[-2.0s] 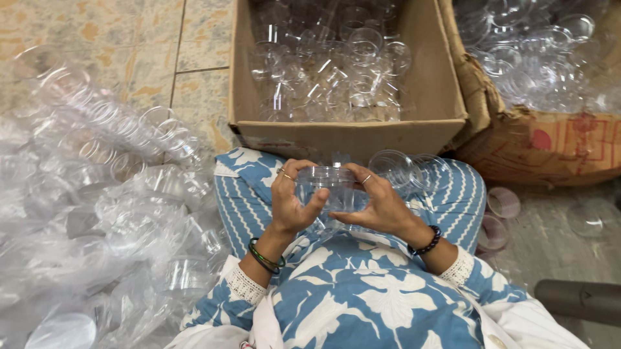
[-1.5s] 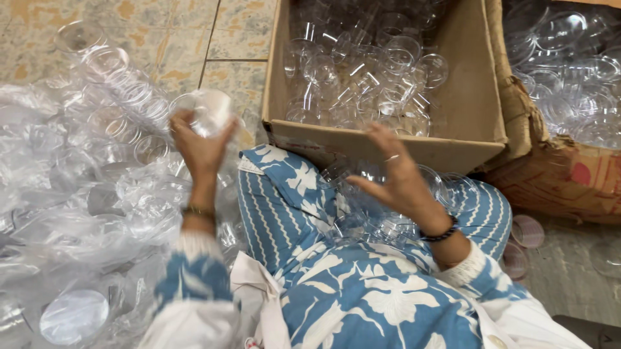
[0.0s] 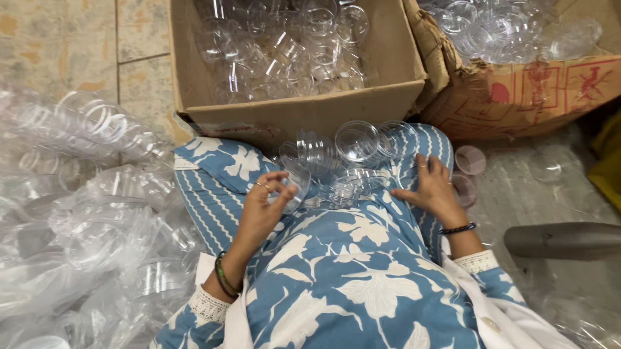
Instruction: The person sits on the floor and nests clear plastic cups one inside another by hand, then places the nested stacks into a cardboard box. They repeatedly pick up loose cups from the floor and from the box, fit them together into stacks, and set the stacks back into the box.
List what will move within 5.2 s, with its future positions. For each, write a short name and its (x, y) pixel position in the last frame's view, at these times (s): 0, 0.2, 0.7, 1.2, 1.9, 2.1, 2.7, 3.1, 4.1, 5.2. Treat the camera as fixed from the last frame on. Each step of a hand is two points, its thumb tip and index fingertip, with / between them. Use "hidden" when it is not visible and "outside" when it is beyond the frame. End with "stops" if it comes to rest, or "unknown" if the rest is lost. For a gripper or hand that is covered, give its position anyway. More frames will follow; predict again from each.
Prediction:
clear plastic cup: (294, 184) (287, 193) (326, 184) (329, 171) (329, 177) (321, 172) (201, 120) (87, 106) (107, 110) (112, 114)
clear round plastic lid: (394, 140) (399, 143) (348, 158) (330, 161) (328, 170) (320, 166) (197, 113) (80, 100) (101, 104) (105, 109)
left hand: (293, 190)/(289, 199) (244, 164)/(273, 180) (308, 191)/(312, 161) (330, 205)/(310, 134) (334, 208)/(312, 142) (338, 197)/(310, 136) (183, 132)/(185, 129) (56, 94)/(70, 129) (149, 120)/(83, 128) (154, 132)/(108, 130)
right hand: (394, 195)/(422, 156) (388, 175)/(407, 130) (355, 182)/(346, 135) (327, 208)/(328, 143) (319, 210)/(322, 150) (320, 195)/(320, 141) (302, 168)/(299, 127) (320, 155)/(321, 127) (87, 45)/(114, 71) (90, 62)/(114, 97)

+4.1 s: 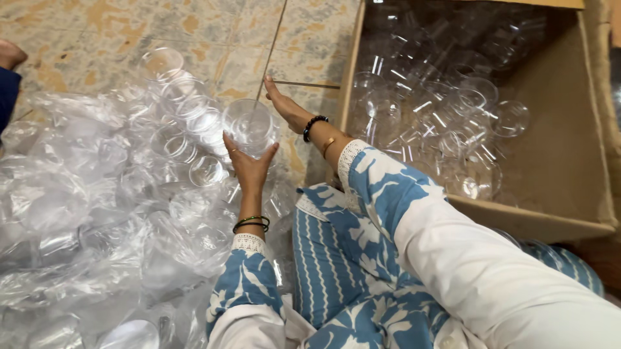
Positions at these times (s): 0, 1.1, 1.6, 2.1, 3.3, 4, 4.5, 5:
clear plastic cup with lid: (249, 138) (246, 136) (245, 135) (242, 134) (221, 202) (245, 200) (449, 210) (530, 245)
clear plastic cup: (248, 126) (247, 128) (247, 127) (248, 107) (266, 111) (254, 155) stops
clear round plastic lid: (247, 121) (246, 123) (245, 122) (246, 97) (265, 100) (252, 151) stops
left hand: (277, 144)/(222, 134) (274, 154)/(236, 138) (273, 153)/(230, 139) (272, 148)/(227, 132) (254, 209)/(230, 221) (281, 218)/(254, 221) unknown
right hand: (265, 75)/(265, 92) (258, 86)/(253, 113) (270, 126)/(261, 94) (262, 143)/(260, 90) (255, 138)/(288, 99) (279, 167)/(289, 144) (455, 209)/(458, 179) (515, 236)/(527, 202)

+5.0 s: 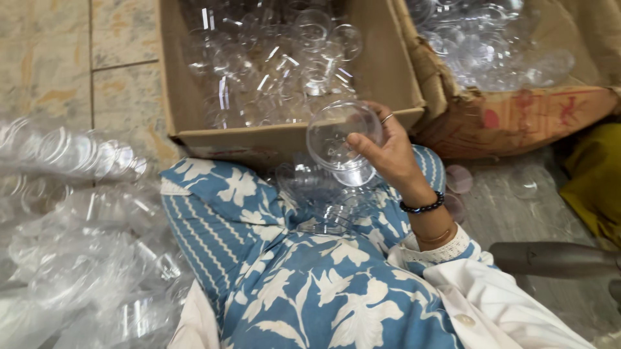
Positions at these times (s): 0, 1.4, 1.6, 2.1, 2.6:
clear plastic cup with lid: (344, 137) (313, 173) (313, 173) (314, 178) (310, 173)
right hand: (354, 138)/(359, 106) (330, 205)/(333, 133) (327, 212)/(330, 133) (331, 213)/(333, 138) (319, 206)/(313, 135)

